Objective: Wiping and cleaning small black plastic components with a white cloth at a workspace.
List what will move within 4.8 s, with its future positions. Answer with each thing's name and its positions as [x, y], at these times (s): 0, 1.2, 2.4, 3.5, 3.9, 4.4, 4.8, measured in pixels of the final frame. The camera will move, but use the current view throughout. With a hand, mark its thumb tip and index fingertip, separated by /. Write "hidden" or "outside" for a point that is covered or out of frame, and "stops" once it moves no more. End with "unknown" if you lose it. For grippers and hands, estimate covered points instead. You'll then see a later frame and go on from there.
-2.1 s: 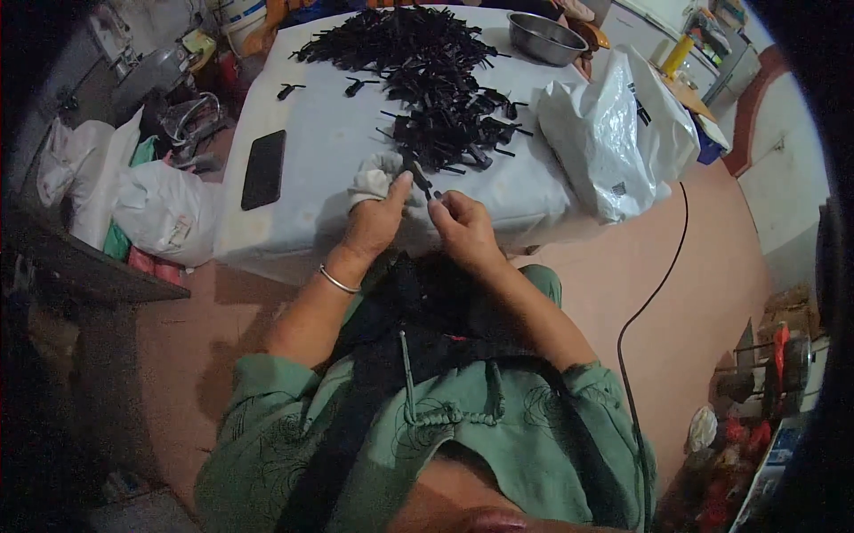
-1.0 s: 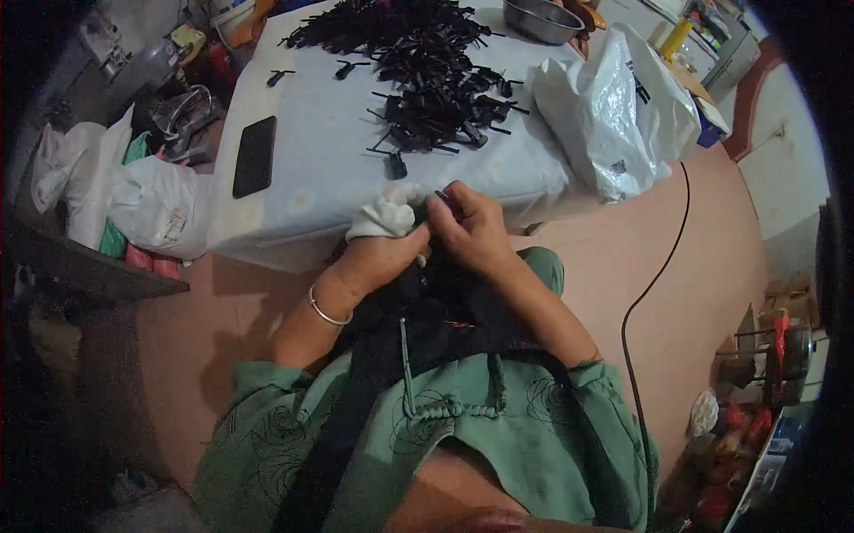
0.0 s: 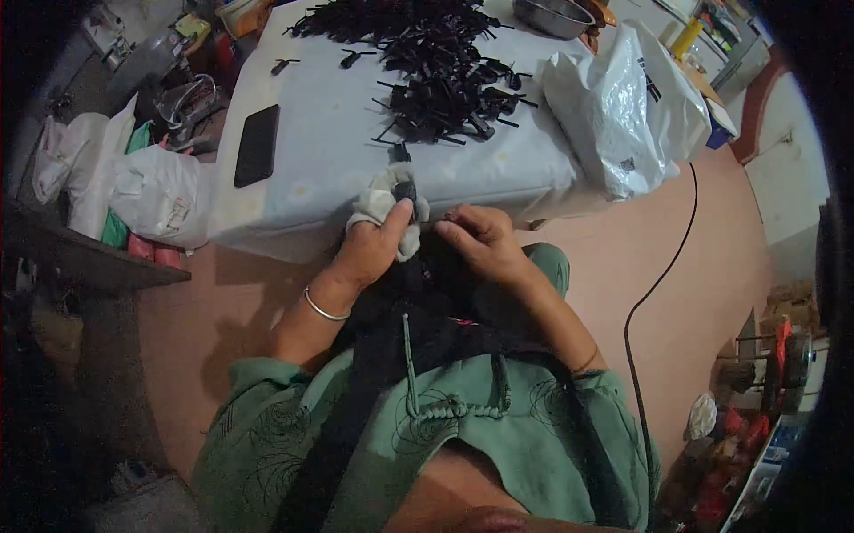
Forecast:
white cloth: [382, 204] [399, 221] [380, 204] [379, 202] [395, 208] [405, 223] [410, 223]
small black plastic component: [404, 193] [423, 209] hidden hidden hidden hidden hidden
small black plastic component: [399, 153] [399, 153] [425, 195] [406, 188] [423, 202] [430, 213] hidden
left hand: [410, 204]/[414, 187] [425, 232]/[432, 214] [418, 205]/[422, 192] [411, 201]/[414, 191] [425, 217]/[432, 200] [435, 230]/[441, 214] [440, 233]/[448, 210]
right hand: [441, 227]/[446, 229] [423, 219]/[426, 228] [410, 238]/[415, 213] [443, 221]/[444, 219] [435, 215]/[443, 223] [436, 219]/[439, 237] [487, 136]/[501, 131]

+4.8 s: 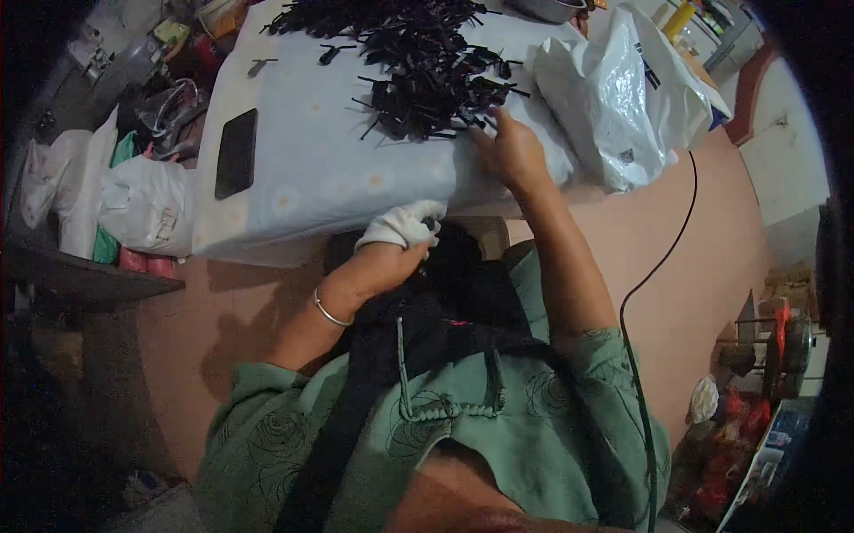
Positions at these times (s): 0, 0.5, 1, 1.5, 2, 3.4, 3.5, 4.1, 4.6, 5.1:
white cloth: [399, 227] [391, 213] [395, 208] [393, 222] [377, 205] [388, 217] [391, 221] [376, 182] [378, 193] [384, 202]
small black plastic component: [482, 120] [439, 207] [434, 202] [428, 206] [408, 192] [418, 200] hidden hidden hidden hidden
small black plastic component: hidden hidden hidden hidden hidden hidden [449, 124] [423, 175] [422, 176] [425, 191]
left hand: [431, 236]/[439, 211] [422, 199]/[434, 202] [434, 218]/[434, 196] [430, 219]/[428, 198] [414, 206]/[412, 191] [418, 217]/[418, 203] [429, 222]/[430, 203] [411, 179]/[418, 157] [417, 191]/[421, 179] [428, 207]/[429, 182]
right hand: [478, 130]/[493, 124] [468, 206]/[457, 180] [441, 201]/[451, 202] [433, 208]/[436, 220] [437, 213]/[438, 217] [427, 184]/[430, 195] [439, 135]/[447, 128] [438, 188]/[425, 160] [429, 197]/[435, 185] [435, 197]/[444, 207]

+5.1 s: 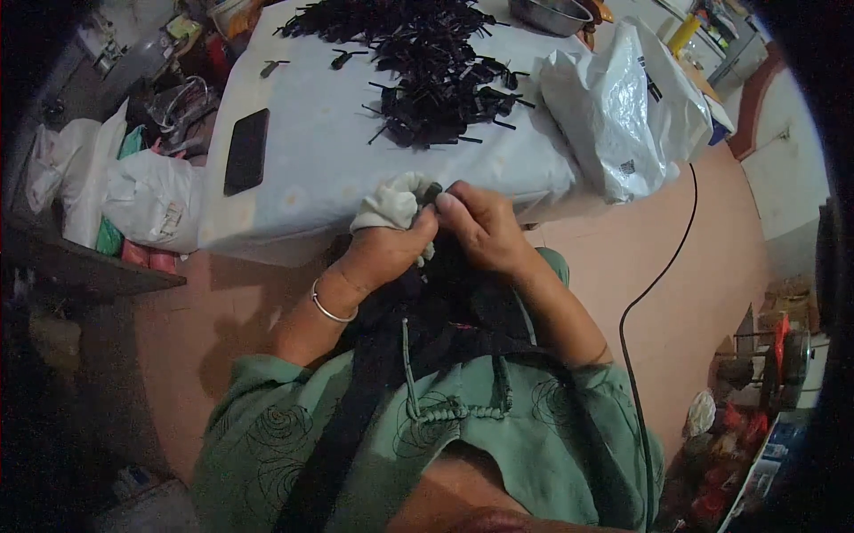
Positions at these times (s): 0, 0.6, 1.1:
small black plastic component: [431, 195] [411, 180] [427, 197]
left hand: [433, 210]/[435, 187] [421, 198]/[419, 192] [428, 214]/[432, 185]

